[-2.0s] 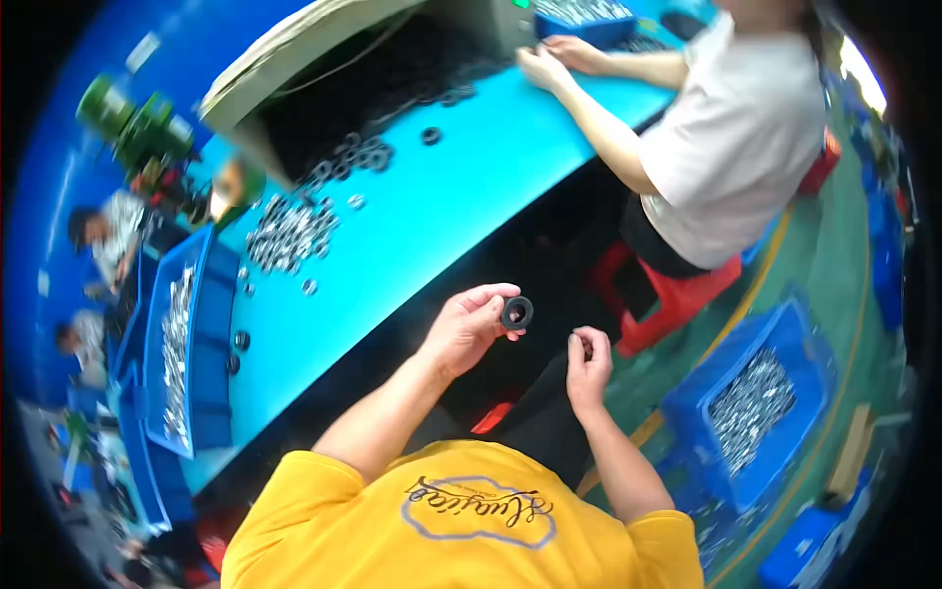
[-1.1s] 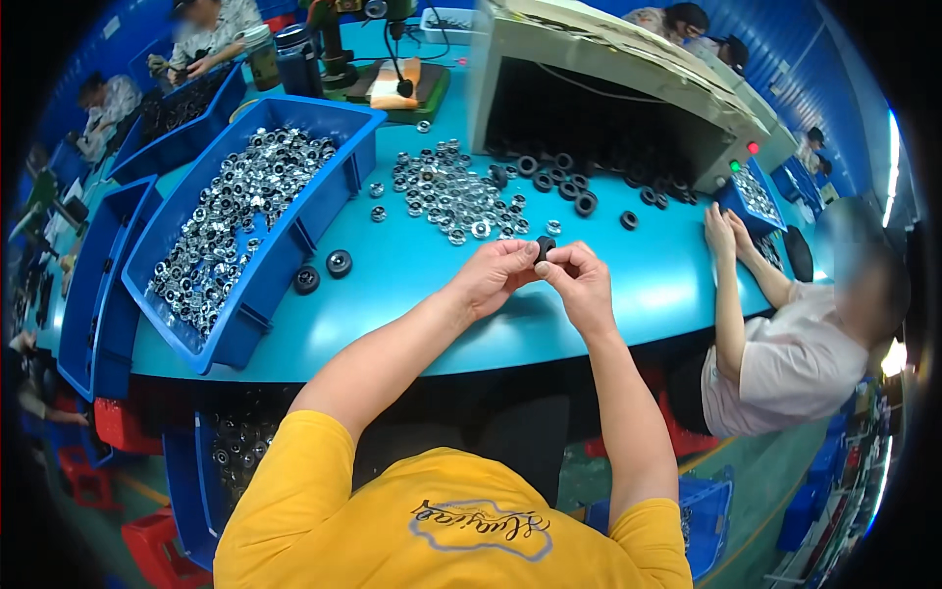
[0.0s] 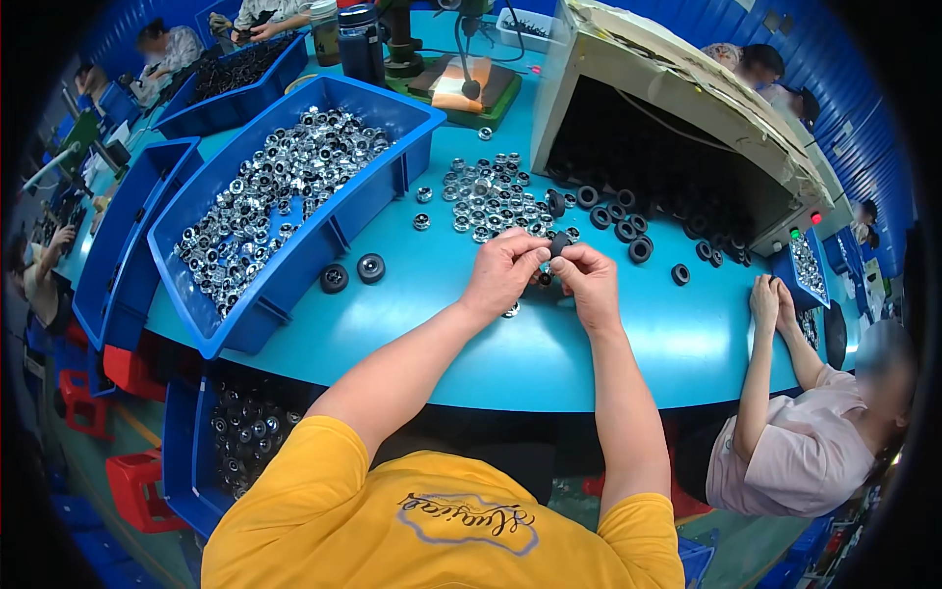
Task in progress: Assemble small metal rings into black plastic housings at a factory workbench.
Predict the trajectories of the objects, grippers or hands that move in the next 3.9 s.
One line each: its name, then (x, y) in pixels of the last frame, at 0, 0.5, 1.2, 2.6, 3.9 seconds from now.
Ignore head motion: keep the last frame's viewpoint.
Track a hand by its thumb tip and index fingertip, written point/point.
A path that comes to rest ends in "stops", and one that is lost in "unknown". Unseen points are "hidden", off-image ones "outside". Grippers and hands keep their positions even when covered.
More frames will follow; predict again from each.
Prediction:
black rubber tire ring: (559, 244) (547, 252) (556, 252) (549, 250) (533, 248)
chrome metal hub ring: hidden hidden hidden (607, 252) (571, 248)
left hand: (547, 255)/(552, 249) (541, 258)/(540, 260) (551, 266)/(552, 235) (534, 239)/(549, 257) (537, 270)/(542, 229)
right hand: (551, 261)/(552, 257) (540, 272)/(549, 267) (550, 272)/(560, 268) (595, 254)/(599, 242) (564, 262)/(570, 238)

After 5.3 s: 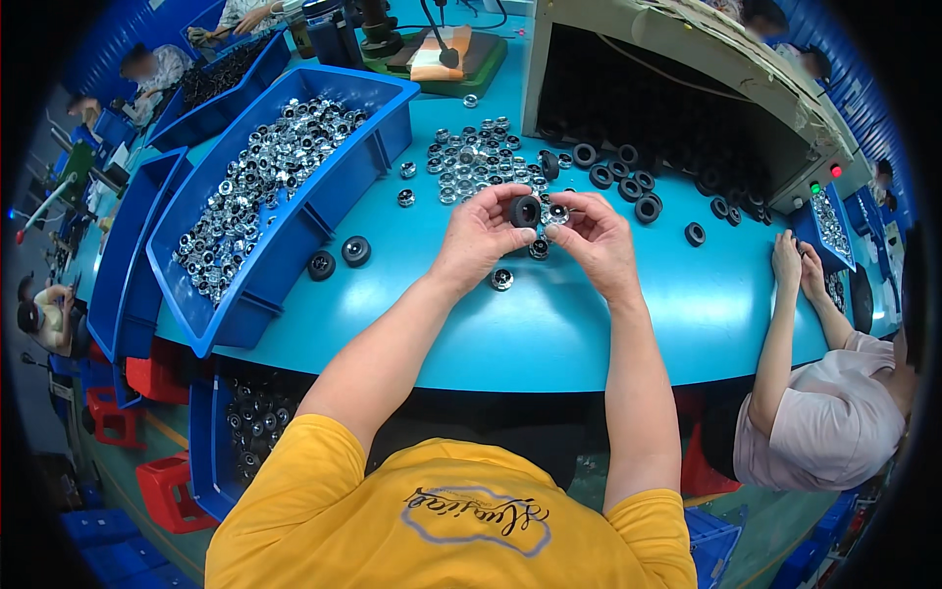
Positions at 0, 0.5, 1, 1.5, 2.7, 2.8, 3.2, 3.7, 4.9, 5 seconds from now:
black rubber tire ring: (525, 212) (523, 209) (515, 196) (512, 199) (532, 216) (532, 215) (533, 211) (522, 215) (541, 224) (541, 226)
chrome metal hub ring: (558, 214) (554, 215) (558, 212) (553, 210) (542, 217) (541, 216) (541, 218) (524, 218) (544, 224) (544, 226)
left hand: (535, 238)/(527, 190) (534, 233)/(528, 185) (504, 194)/(524, 185) (485, 180)/(529, 193) (516, 203)/(546, 210) (516, 203)/(545, 207) (524, 206)/(542, 198) (530, 217)/(537, 202) (542, 248)/(543, 198) (543, 249)/(542, 199)
right hand: (549, 236)/(553, 204) (547, 234)/(549, 204) (551, 225)/(562, 202) (549, 227)/(555, 199) (536, 233)/(543, 207) (535, 232)/(541, 205) (537, 231)/(544, 211) (536, 225)/(534, 202) (540, 221)/(535, 214) (540, 222)/(537, 215)

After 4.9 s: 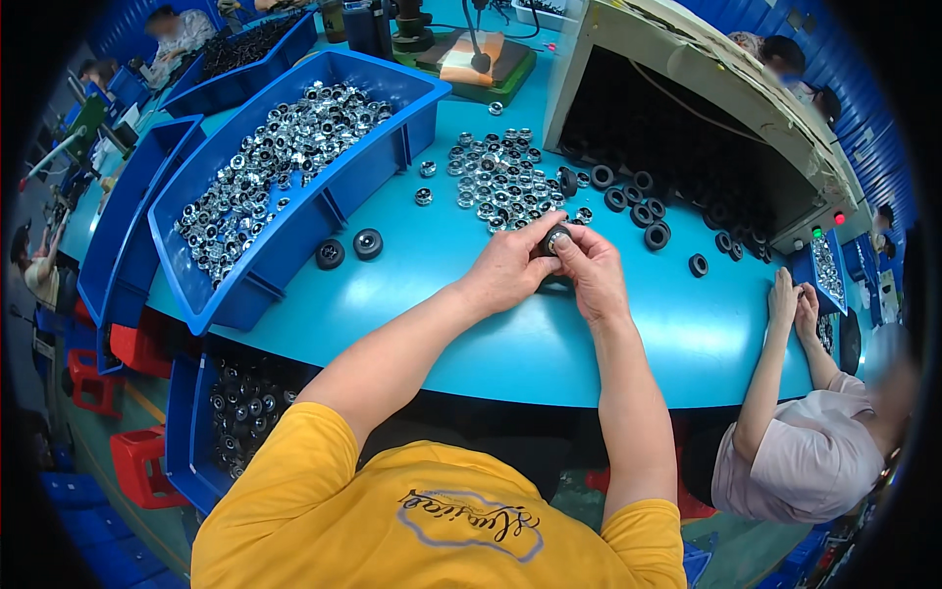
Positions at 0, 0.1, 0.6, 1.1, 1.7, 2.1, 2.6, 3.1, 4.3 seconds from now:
left hand: (555, 263)/(562, 214) (556, 265)/(561, 216) (556, 255)/(564, 209) (558, 262)/(571, 221) (551, 232)/(563, 213) (557, 251)/(568, 209) (549, 258)/(566, 214) (554, 262)/(564, 222) (552, 254)/(564, 209)
right hand: (557, 237)/(552, 229) (557, 238)/(553, 230) (557, 233)/(553, 220) (563, 235)/(555, 227) (559, 237)/(554, 221) (566, 236)/(557, 223) (563, 242)/(559, 228) (559, 232)/(557, 228) (574, 224)/(560, 219)

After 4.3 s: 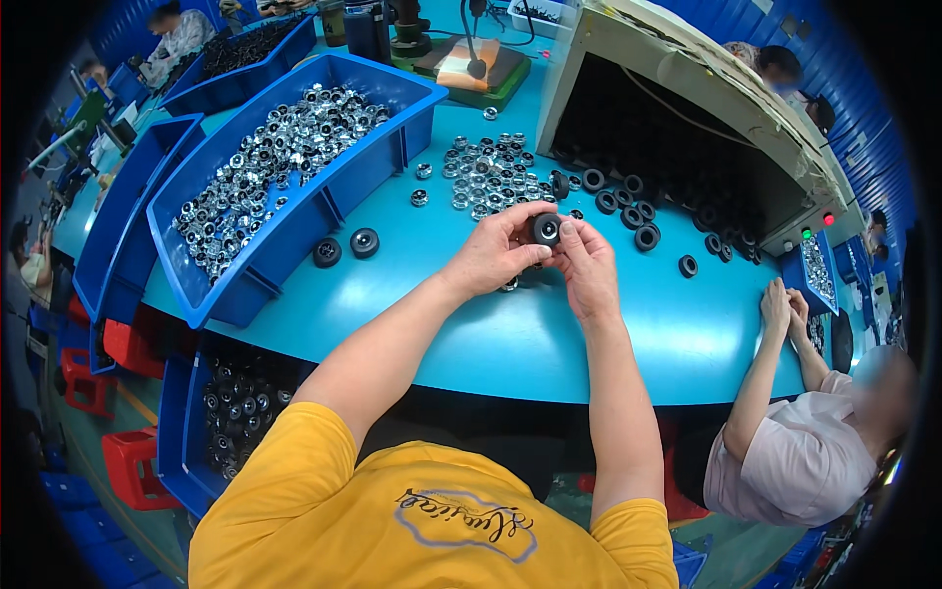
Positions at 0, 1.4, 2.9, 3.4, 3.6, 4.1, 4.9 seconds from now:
black rubber tire ring: (546, 230) (491, 206) (372, 225) stops
chrome metal hub ring: (548, 228) hidden (372, 222) stops
black rubber tire ring: (559, 184) (559, 184) (569, 181) (526, 212) (526, 215) (525, 217) (503, 202)
left hand: (544, 253)/(555, 210) (496, 211)/(503, 204) (499, 217)/(507, 209) (512, 217)/(521, 220) (511, 216)/(518, 223) (516, 235)/(521, 205) (484, 201)/(506, 200)
right hand: (565, 224)/(551, 219) (599, 217)/(583, 226) (566, 187)/(571, 196) (534, 218)/(524, 223) (534, 222)/(525, 224) (529, 226)/(523, 224) (565, 257)/(576, 236)

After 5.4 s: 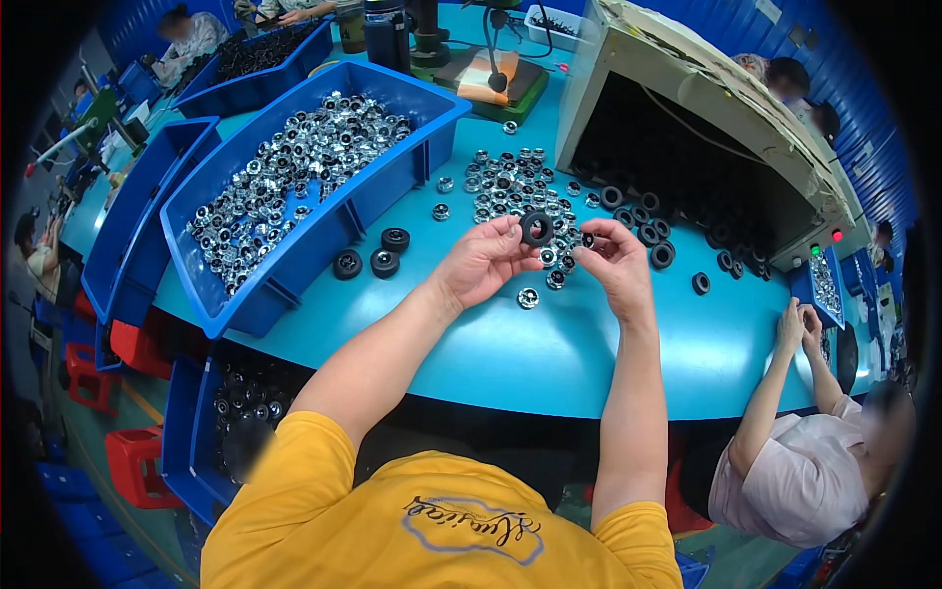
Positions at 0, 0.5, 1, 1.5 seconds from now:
chrome metal hub ring: (584, 240) (566, 245) (574, 237) (557, 243)
left hand: (517, 228)/(536, 224) (521, 229)/(539, 225) (534, 246)/(533, 213) (540, 259)/(538, 218)
right hand: (576, 255)/(583, 230) (559, 260)/(564, 228) (569, 251)/(575, 222) (556, 259)/(561, 230)

